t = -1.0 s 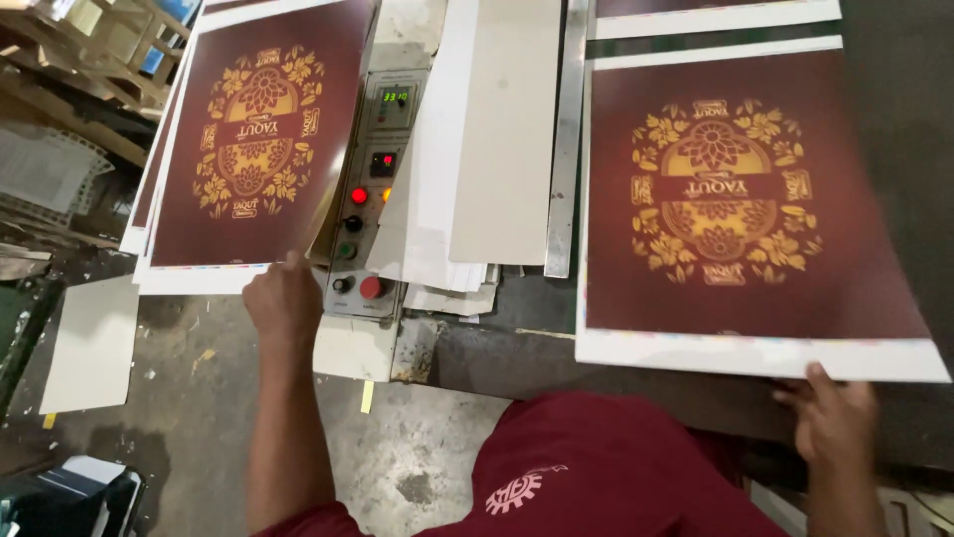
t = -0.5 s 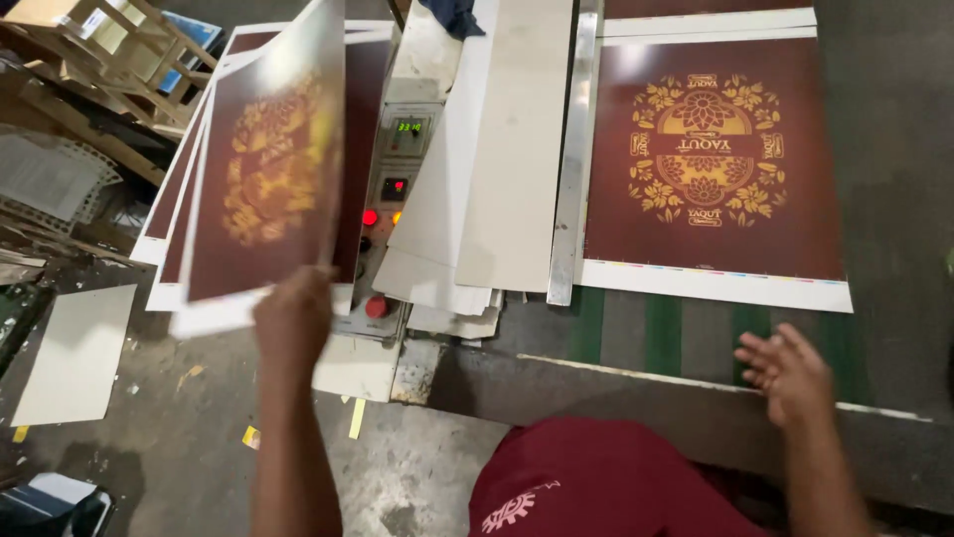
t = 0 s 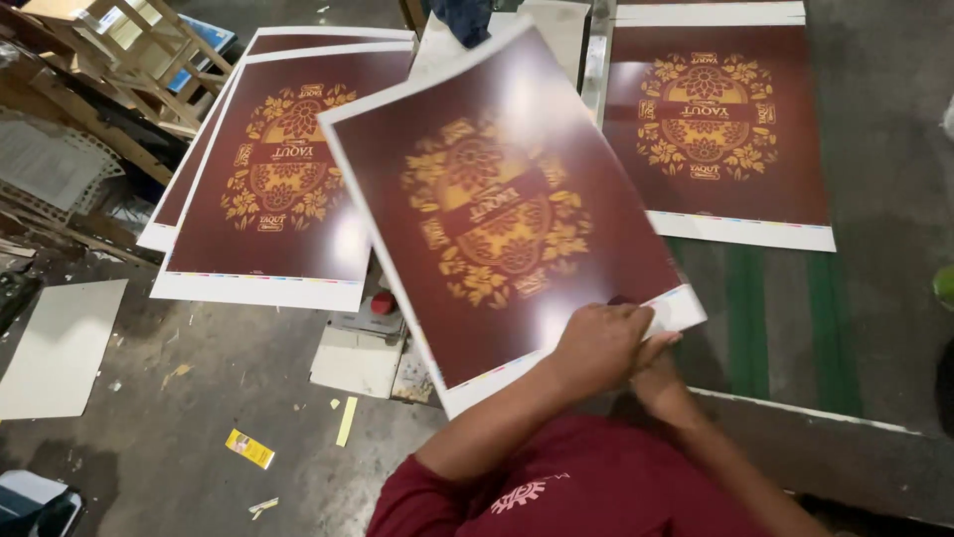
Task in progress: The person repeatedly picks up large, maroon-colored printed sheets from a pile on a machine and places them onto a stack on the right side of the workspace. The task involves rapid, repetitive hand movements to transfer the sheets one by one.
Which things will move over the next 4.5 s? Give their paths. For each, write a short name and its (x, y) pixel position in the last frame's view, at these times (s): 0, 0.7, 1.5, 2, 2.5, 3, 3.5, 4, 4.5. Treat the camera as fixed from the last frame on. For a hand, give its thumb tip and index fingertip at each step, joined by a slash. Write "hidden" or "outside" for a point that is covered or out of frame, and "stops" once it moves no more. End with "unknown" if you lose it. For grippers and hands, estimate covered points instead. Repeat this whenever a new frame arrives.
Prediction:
maroon printed sheet with gold design: (495, 210) (763, 218) (693, 167) (693, 167) (693, 167) (693, 167) hidden hidden hidden
maroon printed sheet with gold design: (280, 155) (295, 147) (291, 166) (437, 221) (596, 223) (715, 244) (731, 206) (771, 123) (771, 123)
maroon printed sheet with gold design: hidden hidden hidden (266, 178) (266, 178) (296, 174) (342, 169) (324, 185) (527, 205)
left hand: (651, 324)/(631, 318) (328, 291)/(323, 292) (334, 251)/(330, 273) (618, 319)/(603, 326) (431, 314)/(389, 260) (355, 271)/(351, 271) (390, 267)/(386, 268) (369, 275)/(366, 275) (637, 333)/(625, 321)
right hand: (617, 347)/(614, 335) (836, 420)/(847, 407) (780, 362)/(783, 352) (593, 367)/(595, 337) (747, 358)/(755, 340) (850, 425)/(861, 408) (798, 388)/(812, 378) (754, 329)/(771, 322) (602, 368)/(602, 342)

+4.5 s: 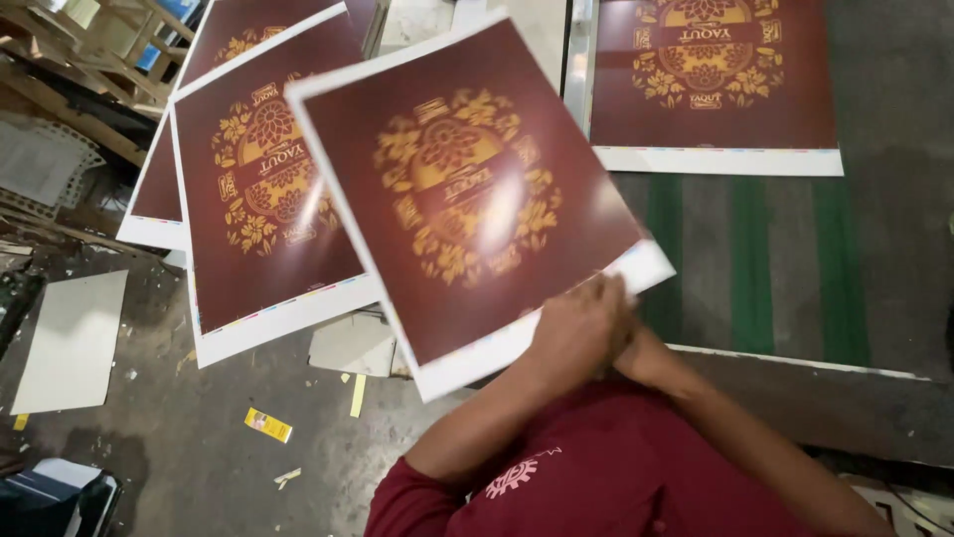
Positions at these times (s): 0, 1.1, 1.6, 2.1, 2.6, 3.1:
maroon printed sheet with gold design: (467, 188) (711, 187) (651, 110) stops
maroon printed sheet with gold design: (268, 172) (296, 180) (282, 194) (448, 212) (646, 196) (724, 226)
maroon printed sheet with gold design: (227, 42) (227, 42) (227, 42) (227, 42) (227, 42) (220, 136)
left hand: (620, 307)/(607, 296) (377, 266)/(374, 262) (376, 274)/(371, 261) (594, 332)/(571, 299) (322, 252)/(265, 241) (270, 258)/(270, 269)
right hand: (593, 342)/(592, 316) (788, 372)/(793, 354) (758, 294)/(758, 281) (616, 307)/(605, 296) (782, 336)/(772, 321) (835, 397)/(848, 378)

